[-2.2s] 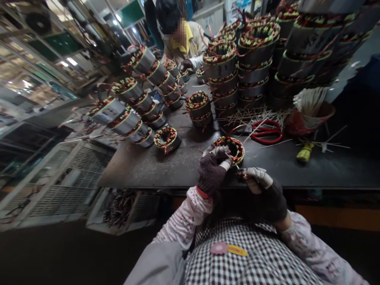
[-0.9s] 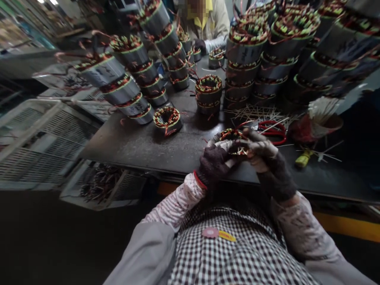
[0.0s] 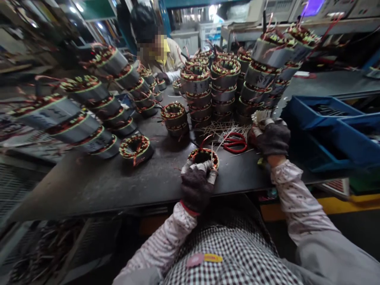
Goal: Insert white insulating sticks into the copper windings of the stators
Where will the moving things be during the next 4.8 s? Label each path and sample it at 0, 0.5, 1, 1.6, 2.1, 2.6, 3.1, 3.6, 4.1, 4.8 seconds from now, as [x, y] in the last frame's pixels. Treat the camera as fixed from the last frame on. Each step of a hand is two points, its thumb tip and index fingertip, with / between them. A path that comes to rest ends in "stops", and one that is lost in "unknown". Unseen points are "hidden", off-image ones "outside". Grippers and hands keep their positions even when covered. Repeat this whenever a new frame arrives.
copper-wound stator: [203, 162] [207, 163] [212, 165] [209, 164] stops
yellow-handled awl: [261, 161] [261, 161] [261, 161] [261, 161] [261, 161] [261, 161] [261, 161] [261, 161] [274, 166] [234, 200]
white insulating stick: [224, 140] [223, 136] [223, 134] [213, 133] stops
left hand: [213, 171]/[210, 165] [199, 172]/[205, 171] [213, 178]/[214, 174] [208, 172]/[209, 163] [210, 172]/[211, 162] [208, 166]/[209, 155] [207, 166]/[208, 157] [208, 172]/[207, 161] [213, 172]/[211, 163] [212, 171]/[211, 169]
right hand: [253, 128]/[260, 127] [255, 124]/[259, 125] [239, 190]/[242, 190] [235, 203]/[231, 199] [237, 214]/[229, 205] [235, 212]/[233, 202] [234, 203]/[225, 198] [247, 172]/[238, 161] [272, 166]/[266, 162] [236, 212]/[230, 196]

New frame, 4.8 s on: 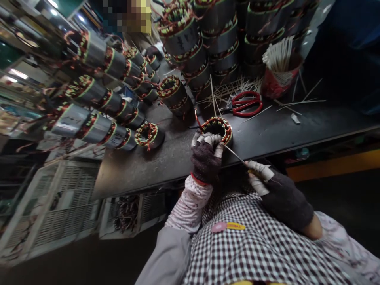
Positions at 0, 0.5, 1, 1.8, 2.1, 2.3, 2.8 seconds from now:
yellow-handled awl: [248, 166] [241, 158] [250, 165] hidden hidden hidden [303, 99]
right hand: [252, 178]/[243, 163] [245, 172]/[237, 158] [252, 155]/[244, 155] [265, 65]/[273, 61] [264, 69]/[270, 64] [266, 61]/[272, 62] [258, 169]/[253, 167]

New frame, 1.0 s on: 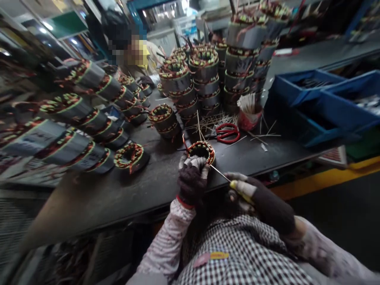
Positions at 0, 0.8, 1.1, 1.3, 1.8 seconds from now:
yellow-handled awl: [234, 185] hidden hidden hidden [266, 133]
right hand: [235, 176]/[228, 176] [240, 106]/[244, 104] [239, 109]/[243, 105] [240, 104]/[243, 104] [240, 189]/[236, 188]

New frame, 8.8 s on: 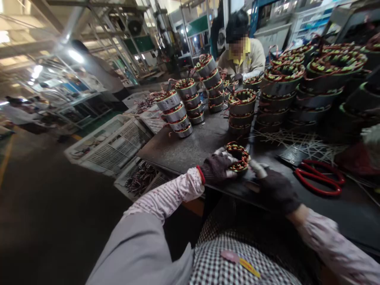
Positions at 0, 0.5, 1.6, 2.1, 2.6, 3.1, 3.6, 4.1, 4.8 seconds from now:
copper-wound stator: [236, 158] [249, 169] [247, 165] [251, 167] [251, 167] [250, 163] stops
white insulating stick: hidden hidden hidden [272, 195] [261, 178] [258, 172] [261, 180] [260, 185] [255, 179]
left hand: [234, 176]/[238, 166] [241, 180]/[246, 171] [244, 178]/[247, 174] [249, 174]/[251, 169] [257, 175]/[256, 175] [259, 178]/[259, 176] [259, 179]/[259, 176] [263, 185]/[259, 177] [253, 181]/[254, 180]
right hand: [251, 181]/[248, 166] [279, 167]/[277, 171] outside [291, 235]/[291, 219] [263, 183]/[263, 184] [261, 177]/[256, 175] [279, 174]/[274, 175] [263, 197]/[257, 199] [258, 188]/[252, 189]

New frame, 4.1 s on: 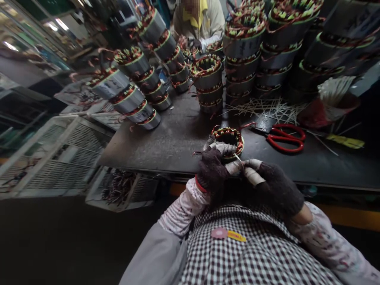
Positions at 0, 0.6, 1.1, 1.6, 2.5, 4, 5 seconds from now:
white insulating stick: [239, 159] [233, 155] [238, 138] [247, 123] [255, 115] hidden hidden
white insulating stick: hidden hidden hidden hidden [259, 143] [244, 150] [241, 145]
left hand: [241, 159]/[236, 151] [231, 157]/[233, 156] [236, 160]/[231, 149] [217, 158]/[228, 162] [236, 153]/[238, 152] [241, 150]/[241, 143] [241, 153]/[243, 152]
right hand: [242, 171]/[237, 174] [237, 164]/[231, 166] [241, 138]/[237, 142] [234, 147]/[228, 133] [291, 161]/[284, 159] [248, 155]/[250, 155] [242, 151]/[237, 151]

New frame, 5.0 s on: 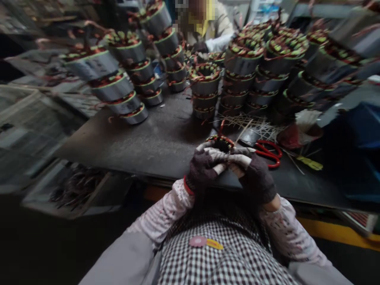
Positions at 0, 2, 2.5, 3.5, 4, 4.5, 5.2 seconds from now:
copper-wound stator: [220, 148] [227, 150] stops
white insulating stick: [229, 157] [247, 132] [247, 131] [247, 132] [247, 133] [249, 133] [249, 135]
white insulating stick: hidden [249, 164] [240, 170] [252, 191] [244, 191] [245, 180] [233, 164]
left hand: [227, 165]/[229, 164] [226, 160]/[230, 154] [224, 157]/[227, 146] [225, 158]/[231, 152] [224, 157]/[230, 147] [223, 157]/[227, 153] [230, 162]/[233, 160]
right hand: [228, 163]/[224, 162] [265, 186]/[265, 179] [250, 190]/[243, 184] [242, 186]/[235, 177] [232, 173]/[226, 167] [234, 169]/[230, 165] [232, 162]/[230, 162]

